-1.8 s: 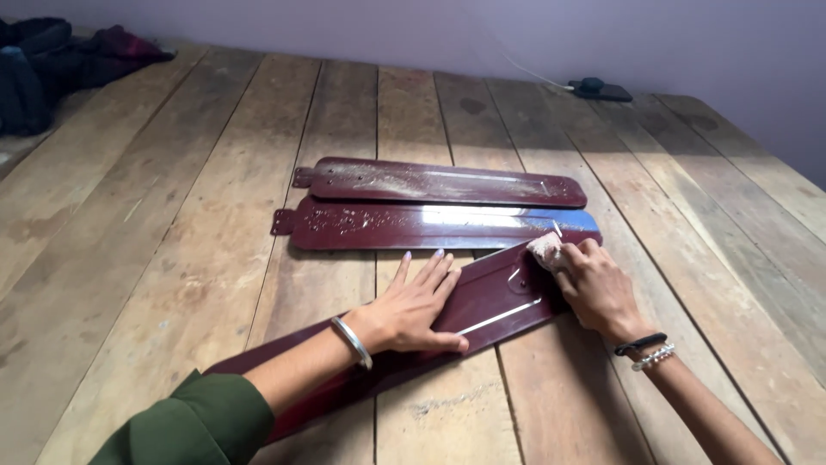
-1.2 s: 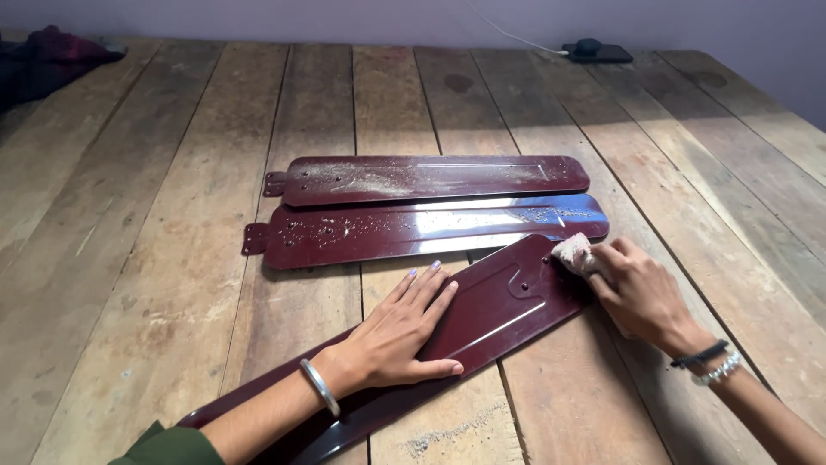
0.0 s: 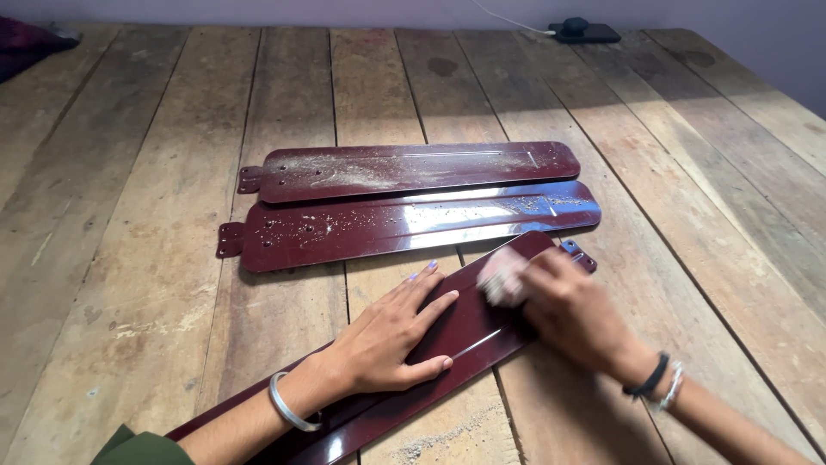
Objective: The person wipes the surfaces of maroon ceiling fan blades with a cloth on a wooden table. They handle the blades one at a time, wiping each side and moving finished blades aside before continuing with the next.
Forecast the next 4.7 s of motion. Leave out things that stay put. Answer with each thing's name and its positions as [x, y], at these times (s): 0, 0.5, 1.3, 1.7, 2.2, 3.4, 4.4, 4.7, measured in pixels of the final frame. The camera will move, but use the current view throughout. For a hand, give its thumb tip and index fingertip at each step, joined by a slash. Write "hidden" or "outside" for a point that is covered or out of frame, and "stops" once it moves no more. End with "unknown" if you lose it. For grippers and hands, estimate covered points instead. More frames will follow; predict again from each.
pale pink cloth: [503, 278] [514, 289] [503, 272] [547, 258] [533, 270] [541, 256] [573, 249] [532, 262]
left hand: [450, 363]/[450, 289] [451, 366]/[452, 292] [449, 366]/[443, 334] [456, 378]/[459, 334] [457, 381]/[450, 341] [460, 392]/[469, 332] [453, 385]/[467, 344] [452, 386]/[461, 350]
right hand: [532, 307]/[524, 278] [537, 319]/[531, 292] [519, 300]/[514, 266] [557, 280]/[562, 259] [549, 295]/[551, 271] [548, 282]/[550, 248] [580, 271]/[579, 249] [546, 289]/[555, 276]

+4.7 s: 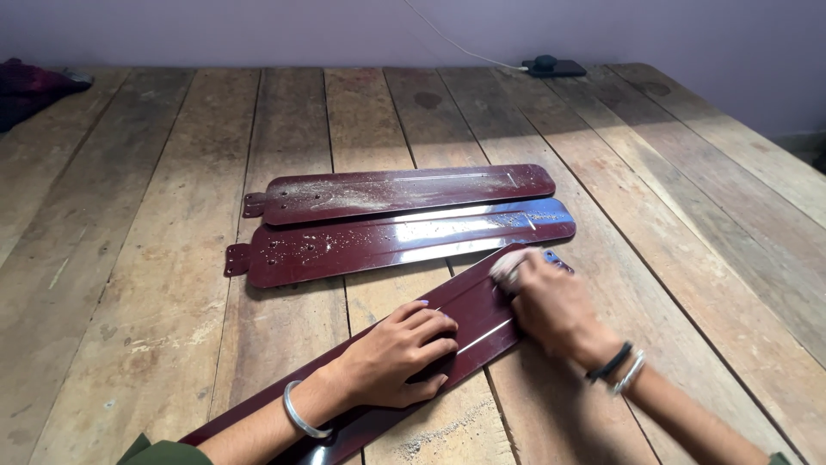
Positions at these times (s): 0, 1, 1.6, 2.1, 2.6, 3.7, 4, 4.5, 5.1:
maroon ceiling fan blade: [381, 360] [377, 395] [363, 408] [373, 396] [364, 402] [365, 399] [374, 384] [366, 380] [366, 378]
pale pink cloth: [512, 269] [434, 376] [262, 429] [308, 405] [269, 434] [418, 361] [501, 274] [510, 265] [492, 290]
left hand: [443, 379]/[450, 347] outside outside outside outside outside/[322, 417] [415, 420]/[427, 348] [435, 396]/[450, 334] [436, 395]/[450, 337]
right hand: [525, 293]/[533, 281] [456, 389]/[421, 377] [268, 454]/outside [306, 424]/[298, 436] [270, 444]/outside [421, 383]/[414, 352] [511, 295]/[511, 271] [533, 285]/[524, 254] [500, 309]/[506, 281]

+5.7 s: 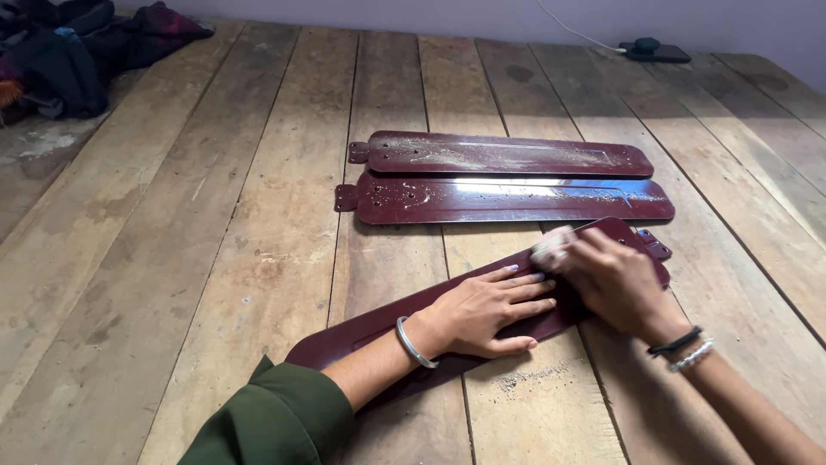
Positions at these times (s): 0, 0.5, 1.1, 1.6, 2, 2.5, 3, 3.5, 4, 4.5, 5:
maroon ceiling fan blade: [480, 310] [486, 308] [478, 327] [478, 335] [478, 328] [482, 323] [479, 327] [487, 325] [478, 324] [480, 321] [489, 314]
pale pink cloth: [555, 251] [544, 253] [497, 285] [523, 312] [405, 345] [353, 356] [393, 364] [414, 335] [535, 271] [536, 261] [640, 227]
left hand: [536, 345]/[553, 300] [535, 355]/[545, 308] [389, 397]/[395, 351] [305, 443]/[322, 405] [297, 431]/[305, 413] [292, 434]/[298, 415] [270, 436]/[266, 433] [322, 410]/[323, 359] [475, 356]/[489, 333] [493, 353]/[517, 313] [496, 353]/[517, 311]
right hand: [569, 270]/[566, 247] [562, 276]/[561, 254] [508, 311]/[478, 278] [534, 322]/[507, 317] [435, 340]/[389, 347] [385, 346]/[335, 359] [415, 366]/[371, 371] [448, 361]/[409, 334] [561, 297]/[546, 262] [558, 286]/[556, 248] [650, 249]/[659, 232]

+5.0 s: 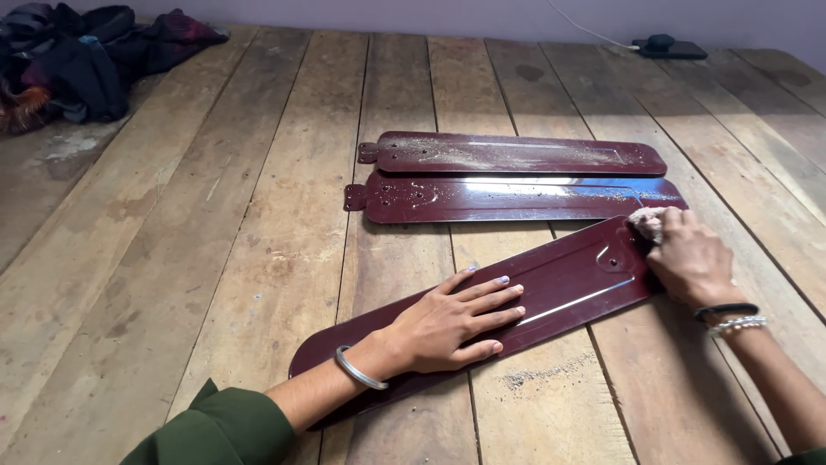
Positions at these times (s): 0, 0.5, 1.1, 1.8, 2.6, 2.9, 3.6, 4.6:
maroon ceiling fan blade: [496, 310] [487, 315] [486, 318] [491, 320] [484, 326] [485, 328] [487, 335] [488, 312]
pale pink cloth: [650, 223] [646, 228] [535, 265] [509, 280] [463, 316] [485, 311] [526, 298] [635, 244]
left hand: [502, 348]/[524, 307] [500, 346]/[523, 307] [497, 348]/[517, 310] [463, 316]/[477, 264] [350, 432]/[345, 328] [346, 439]/[343, 316] [356, 445]/[354, 298] [560, 313]/[569, 264]
right hand: [661, 246]/[670, 229] [665, 243]/[661, 228] [561, 285]/[559, 265] [537, 299]/[534, 272] [494, 325]/[453, 314] [484, 319]/[473, 320] [522, 304]/[514, 305] [658, 267]/[645, 243]

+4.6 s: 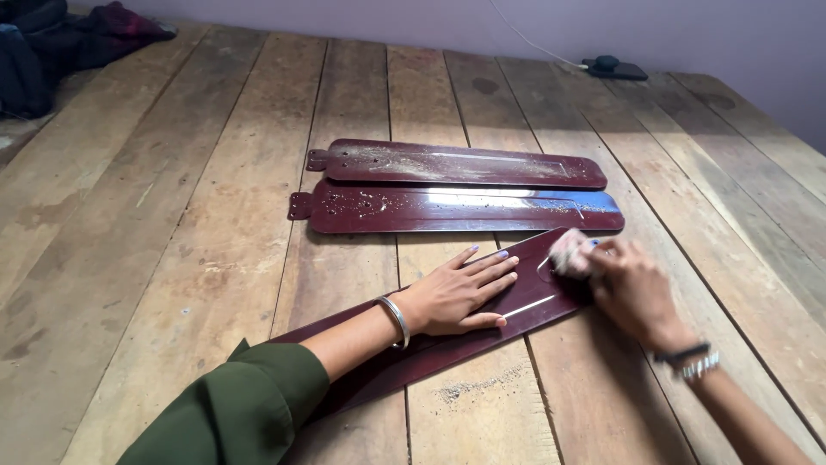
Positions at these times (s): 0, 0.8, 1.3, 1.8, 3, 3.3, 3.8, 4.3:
maroon ceiling fan blade: [432, 320] [429, 321] [440, 324] [377, 346] outside outside outside outside
pale pink cloth: [573, 253] [431, 286] [425, 269] [423, 362] [21, 297] [25, 284] [88, 265] [322, 241]
left hand: [501, 321]/[511, 273] [369, 415]/[341, 311] [367, 408]/[354, 315] [288, 434]/[275, 352] outside outside outside [220, 292]/[188, 228]
right hand: [594, 275]/[582, 252] [422, 344]/[419, 268] [421, 304]/[417, 244] [410, 390]/[403, 337] [35, 287]/outside [41, 278]/outside [121, 265]/[89, 244] [330, 255]/[318, 221]

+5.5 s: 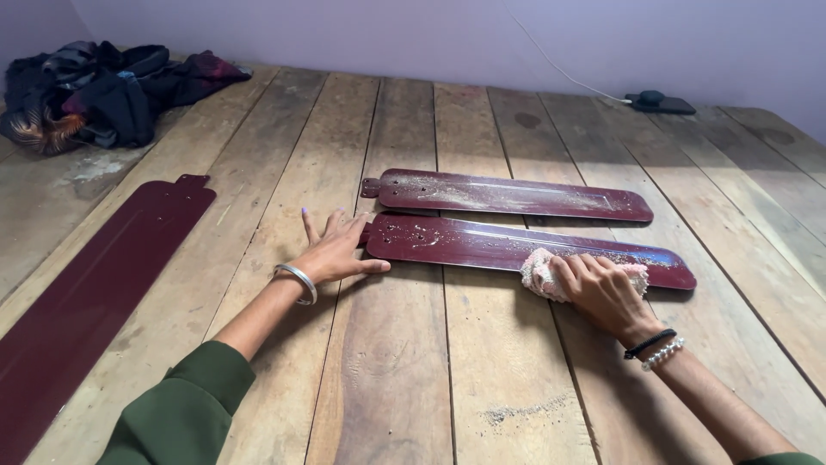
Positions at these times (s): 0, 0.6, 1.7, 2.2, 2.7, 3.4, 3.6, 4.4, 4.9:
maroon ceiling fan blade: [523, 251] [529, 269] [500, 290] [496, 290] [504, 282] [519, 284] stops
pale pink cloth: [561, 275] [579, 286] [424, 252] [386, 288] [413, 290] [434, 256] [434, 255] [426, 283] [403, 286]
left hand: [388, 271]/[361, 213] [387, 314]/[364, 251] [288, 286]/[320, 269] [344, 282]/[331, 290] [354, 311]/[370, 282] [405, 348]/[378, 257] [401, 349]/[385, 251] stops
right hand: [565, 271]/[561, 258] [583, 283]/[584, 271] [429, 272]/[378, 268] [392, 288]/[355, 290] [437, 294]/[400, 293] [457, 271]/[421, 250] [442, 272]/[421, 248] [428, 296]/[413, 275] [405, 308]/[381, 279]

